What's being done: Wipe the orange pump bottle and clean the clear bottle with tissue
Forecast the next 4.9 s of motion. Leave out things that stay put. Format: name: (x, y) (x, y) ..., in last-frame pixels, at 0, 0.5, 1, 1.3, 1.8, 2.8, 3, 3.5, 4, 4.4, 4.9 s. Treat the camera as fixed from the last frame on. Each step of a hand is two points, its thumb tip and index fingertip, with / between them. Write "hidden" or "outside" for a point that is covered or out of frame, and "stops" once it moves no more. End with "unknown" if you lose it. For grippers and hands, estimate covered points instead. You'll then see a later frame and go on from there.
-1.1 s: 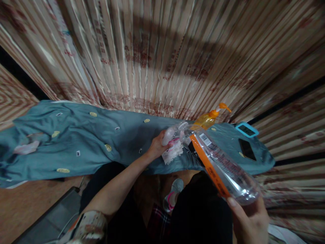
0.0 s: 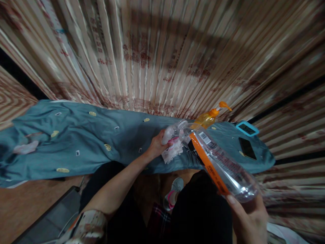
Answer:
right hand: (224, 191)/(242, 175) (224, 190)/(239, 175) (225, 190)/(238, 176) (227, 189)/(236, 173) (227, 185)/(231, 171) (233, 186)/(228, 170) (236, 187)/(228, 171) (237, 187)/(232, 172) (237, 187)/(235, 171) (238, 189)/(236, 173) (238, 190)/(238, 175)

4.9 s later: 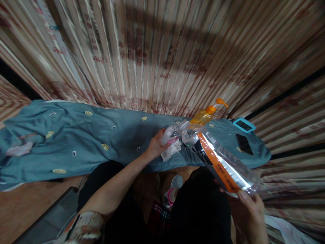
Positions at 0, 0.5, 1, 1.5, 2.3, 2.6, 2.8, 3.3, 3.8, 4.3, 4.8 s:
right hand: (235, 186)/(235, 171) (235, 185)/(236, 170) (236, 187)/(237, 170) (237, 187)/(239, 171) stops

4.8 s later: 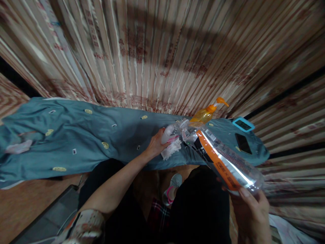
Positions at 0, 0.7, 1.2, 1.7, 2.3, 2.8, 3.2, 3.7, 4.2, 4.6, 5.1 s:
right hand: (236, 183)/(239, 167) (237, 183)/(237, 167) (236, 184)/(237, 168) (236, 184)/(238, 169) (236, 185)/(239, 169) (235, 185)/(239, 169) (235, 185)/(238, 168) (235, 186)/(235, 171) (237, 191)/(230, 175) (236, 190)/(230, 176) (235, 189)/(230, 176)

